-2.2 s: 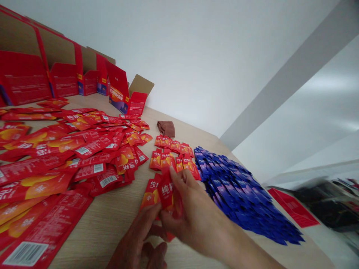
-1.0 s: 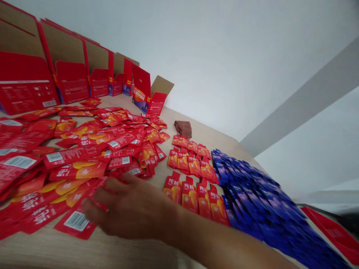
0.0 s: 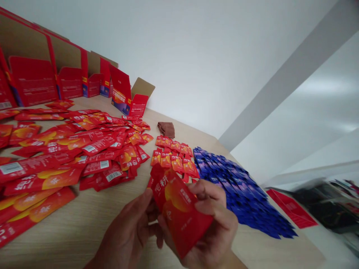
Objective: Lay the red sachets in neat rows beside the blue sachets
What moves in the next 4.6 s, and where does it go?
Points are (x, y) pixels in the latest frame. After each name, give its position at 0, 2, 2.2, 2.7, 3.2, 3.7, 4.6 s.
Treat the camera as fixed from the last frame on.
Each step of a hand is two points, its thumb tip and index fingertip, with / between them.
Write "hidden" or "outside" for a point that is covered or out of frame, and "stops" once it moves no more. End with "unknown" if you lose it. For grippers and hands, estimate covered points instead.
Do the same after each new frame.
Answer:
red sachet: (178, 209) (193, 195) (193, 195) (191, 200) (191, 200) (191, 200) hidden
red sachet: (96, 167) (104, 165) (106, 162) (126, 175) (165, 198) (160, 218) (183, 197)
left hand: (158, 197)/(164, 210) (98, 163)/(91, 172) (99, 160)/(89, 170) (133, 157)/(122, 167) (151, 175)/(155, 192) (171, 211)/(163, 222) (136, 162)/(133, 160)
right hand: (170, 215)/(193, 208) (187, 196)/(180, 178) (183, 195)/(177, 181) (174, 203)/(171, 181) (164, 218)/(178, 212) (160, 261)/(156, 211) (180, 221)/(179, 180)

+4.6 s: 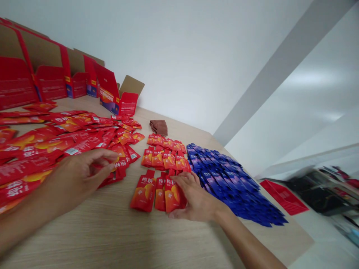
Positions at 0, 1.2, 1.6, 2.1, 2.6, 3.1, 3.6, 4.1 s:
red sachet: (174, 194) (168, 190) hidden hidden hidden hidden hidden hidden
red sachet: hidden (127, 158) (138, 174) (148, 197) (153, 193) stops
red sachet: (119, 155) (119, 155) (119, 155) (119, 155) (119, 155) (116, 153) (106, 158) (92, 192)
left hand: (118, 163)/(118, 160) (117, 157)/(106, 156) (137, 180)/(128, 180) (134, 211)/(143, 203) (134, 218)/(151, 204) (130, 193)/(138, 198) (118, 162)/(115, 161) (108, 183)/(126, 176)
right hand: (171, 219)/(170, 178) (155, 191)/(168, 159) (150, 180)/(144, 166) (148, 190)/(142, 185) (136, 167)/(127, 163) (114, 164)/(113, 162) (119, 135)/(129, 153) (110, 148)/(124, 163)

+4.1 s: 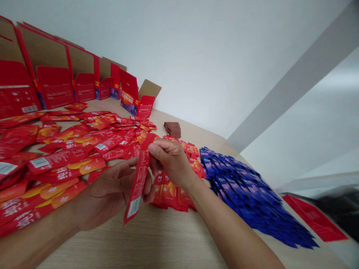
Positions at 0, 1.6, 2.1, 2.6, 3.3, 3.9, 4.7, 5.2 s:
red sachet: (139, 179) (191, 158) hidden hidden hidden hidden hidden hidden
red sachet: (96, 176) (96, 176) (96, 176) (119, 156) (145, 157) (196, 133) hidden hidden
left hand: (143, 175)/(154, 171) (157, 190)/(153, 168) (162, 234)/(175, 226) (150, 210)/(161, 210) unknown
right hand: (143, 145)/(150, 160) (190, 170)/(189, 150) (143, 173)/(141, 157) (129, 167)/(128, 169) (138, 186)/(143, 171) (192, 137)/(197, 138) (172, 137)/(177, 136) (147, 136)/(151, 135)

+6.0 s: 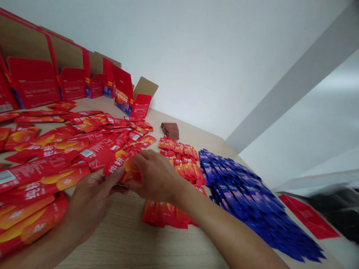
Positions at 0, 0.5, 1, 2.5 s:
red sachet: (122, 164) (162, 132) (175, 145) hidden
red sachet: (147, 141) (147, 141) (147, 141) (158, 141)
left hand: (130, 168)/(127, 180) (134, 181)/(136, 177) (138, 190)/(143, 185) (141, 182)/(141, 177)
right hand: (127, 181)/(134, 170) (160, 142)/(166, 138) (172, 142)/(176, 140) (166, 135)/(163, 140)

